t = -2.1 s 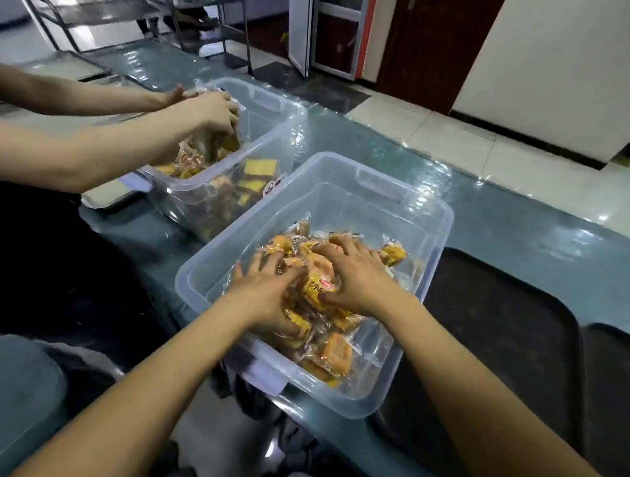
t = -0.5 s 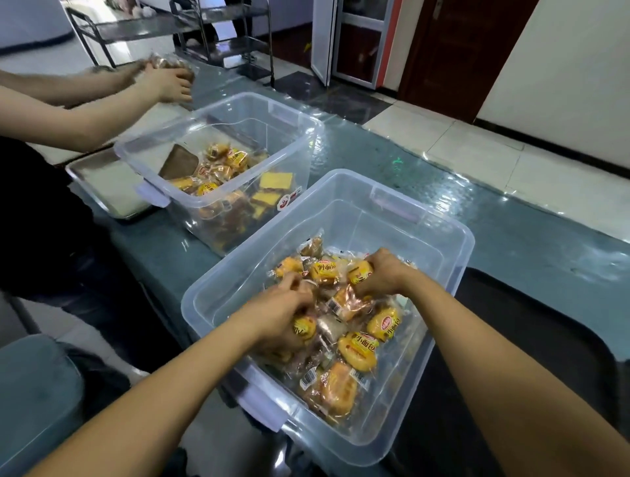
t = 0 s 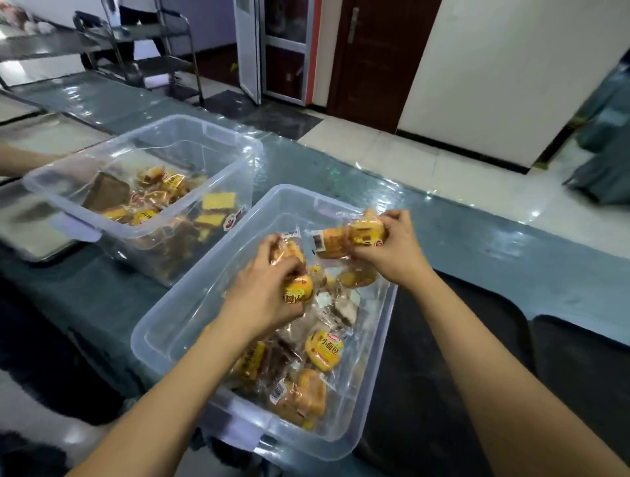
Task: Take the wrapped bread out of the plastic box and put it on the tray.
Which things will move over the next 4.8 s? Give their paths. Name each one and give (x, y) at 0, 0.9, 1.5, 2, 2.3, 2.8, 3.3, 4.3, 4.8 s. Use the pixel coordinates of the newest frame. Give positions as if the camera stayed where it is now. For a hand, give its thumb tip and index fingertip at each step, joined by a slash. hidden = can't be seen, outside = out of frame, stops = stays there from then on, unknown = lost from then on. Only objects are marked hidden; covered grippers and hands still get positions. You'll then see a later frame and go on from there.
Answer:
bunch of wrapped yellow buns: (292, 270) (431, 283) outside outside outside outside outside hidden hidden
bunch of wrapped yellow buns: (351, 239) (541, 257) outside outside outside outside outside hidden hidden
left hand: (307, 307)/(303, 273) (439, 323)/(439, 287) outside outside outside outside outside outside/(493, 444) (382, 409)/(376, 385)
right hand: (350, 250)/(361, 233) (512, 267)/(540, 249) outside outside outside outside outside (509, 444)/(495, 412) (380, 345)/(369, 323)

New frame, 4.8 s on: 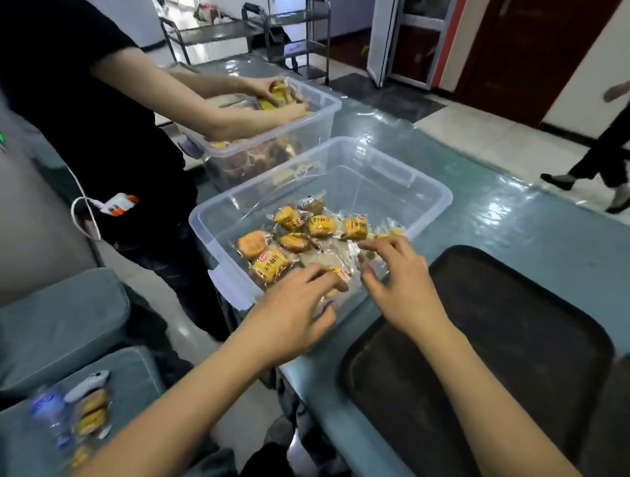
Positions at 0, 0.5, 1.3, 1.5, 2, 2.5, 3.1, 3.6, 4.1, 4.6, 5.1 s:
bunch of wrapped yellow buns: hidden (286, 234) (288, 233) (286, 229) (300, 236) (298, 234) (305, 213) (321, 228) (331, 212) (446, 183) outside
bunch of wrapped golden buns: hidden (302, 311) (294, 301) (292, 298) (343, 244) (359, 248) (364, 216) (371, 185) (376, 180) (543, 244) outside
left hand: (334, 303)/(342, 291) (281, 270)/(297, 244) (263, 256)/(280, 255) (267, 246)/(283, 239) (290, 255)/(312, 235) (294, 264)/(300, 246) (310, 225)/(313, 212) (320, 250)/(319, 234) (327, 234)/(340, 211) (434, 226)/(453, 172) outside
right hand: (363, 268)/(360, 247) (285, 300)/(318, 263) (329, 235)/(328, 236) (278, 287)/(304, 279) (338, 244)/(351, 238) (353, 241)/(370, 241) (360, 208)/(373, 217) (380, 179)/(386, 183) (385, 177)/(391, 181) (557, 242)/(575, 247) outside

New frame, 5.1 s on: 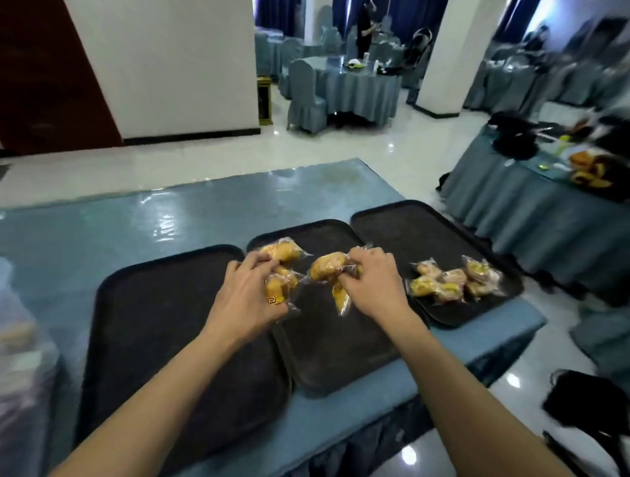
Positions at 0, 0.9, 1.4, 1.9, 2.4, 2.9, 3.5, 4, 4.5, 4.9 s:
bunch of wrapped yellow buns: (282, 269) (433, 255) (435, 258) (434, 262) (434, 262) hidden hidden hidden hidden hidden
bunch of wrapped golden buns: (335, 275) (466, 242) (451, 244) (448, 243) (448, 243) hidden hidden hidden hidden hidden
left hand: (297, 307)/(282, 261) (439, 268)/(428, 250) (459, 273)/(439, 250) (450, 252)/(435, 238) (383, 253)/(368, 241) (248, 307)/(228, 295) outside outside outside outside
right hand: (342, 272)/(347, 265) (471, 239)/(471, 231) (449, 253)/(445, 239) (445, 235)/(437, 228) (384, 248)/(374, 237) (258, 294)/(244, 278) (30, 394)/(1, 382) outside outside outside

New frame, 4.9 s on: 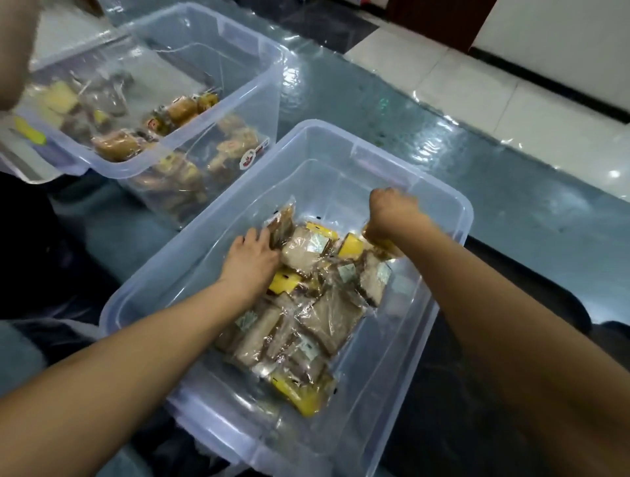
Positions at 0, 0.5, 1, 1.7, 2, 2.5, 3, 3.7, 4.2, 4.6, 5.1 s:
small wrapped bun: hidden (279, 221) (332, 242) outside outside outside outside outside hidden hidden hidden
pair of wrapped yellow buns: (382, 239) (382, 260) (413, 232) outside outside outside outside outside outside outside hidden
left hand: (262, 262)/(268, 257) (277, 245)/(287, 226) (323, 251)/(338, 219) (625, 458)/outside outside outside outside outside outside outside outside
right hand: (376, 221)/(378, 203) (374, 252)/(376, 232) (406, 217)/(429, 194) outside outside outside outside outside outside outside outside

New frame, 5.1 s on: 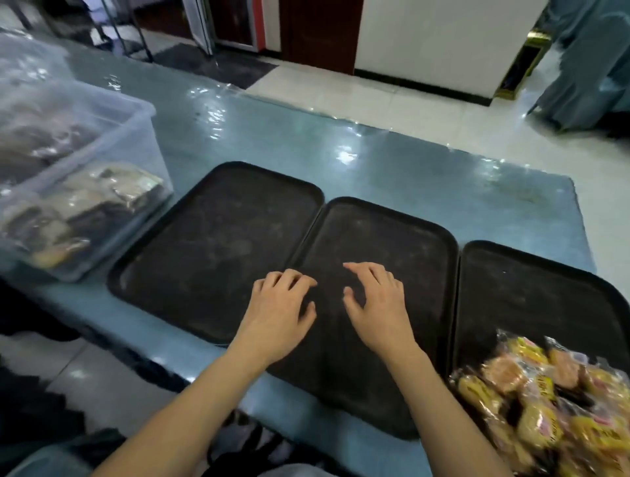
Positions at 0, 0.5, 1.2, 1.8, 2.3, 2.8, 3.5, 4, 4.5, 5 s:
bunch of wrapped brown bread slices: hidden hidden hidden (13, 221) (14, 208) (24, 222) (56, 183) (45, 175) (11, 146) (11, 118)
bunch of wrapped brown bread slices: hidden hidden hidden (101, 182) (118, 185) (106, 176) (100, 152) (82, 158) (53, 128) (30, 100)
left hand: (310, 302)/(312, 286) (119, 236)/(132, 227) (1, 169)/(17, 163) outside/(46, 201) (7, 206)/(22, 196) (10, 220)/(69, 190) (55, 181)/(60, 170) (39, 176)/(27, 167) (9, 163)/outside (3, 136)/outside
right hand: (348, 290)/(347, 267) (155, 223)/(151, 202) (55, 142)/(52, 131) (87, 210)/(83, 195) (120, 175)/(124, 168) (104, 170)/(109, 162) (97, 161)/(110, 147) (64, 165)/(102, 163) (65, 140)/(83, 126) (59, 112)/(74, 96)

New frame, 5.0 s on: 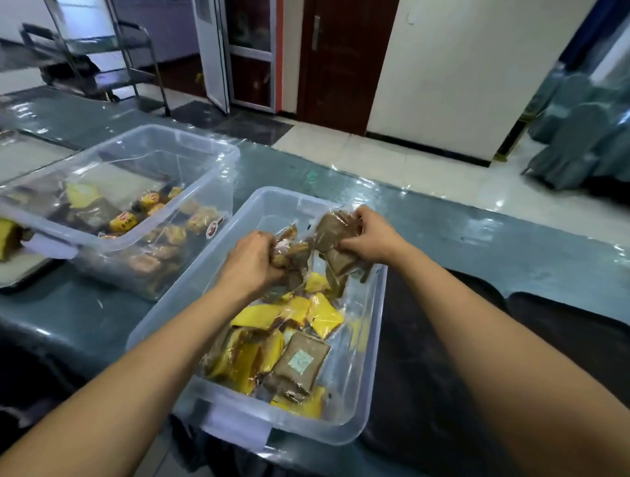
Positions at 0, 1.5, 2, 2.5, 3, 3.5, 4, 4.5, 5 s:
bunch of wrapped brown bread slices: (288, 254) (626, 466) (623, 466) (608, 457) (608, 457) hidden hidden hidden hidden
bunch of wrapped brown bread slices: (340, 241) outside outside outside hidden hidden hidden hidden hidden
wrapped brown bread slice: hidden hidden hidden hidden (298, 367) (254, 340) (226, 323) (239, 301) (253, 273)
wrapped brown bread slice with label: (300, 362) (300, 362) (300, 362) (300, 362) (300, 362) (300, 362) (299, 368) (312, 314) (338, 288)
left hand: (288, 278)/(274, 261) outside/(609, 436) outside/(620, 431) (596, 426)/(586, 402) (454, 362)/(440, 341) (266, 327)/(260, 302) (234, 317)/(229, 313) (246, 298)/(244, 298) (235, 283)/(247, 271)
right hand: (339, 244)/(352, 227) outside outside (623, 424)/(616, 395) (477, 345)/(473, 315) (310, 316)/(305, 298) (290, 369)/(304, 354) (308, 314)/(317, 300) (335, 274)/(345, 257)

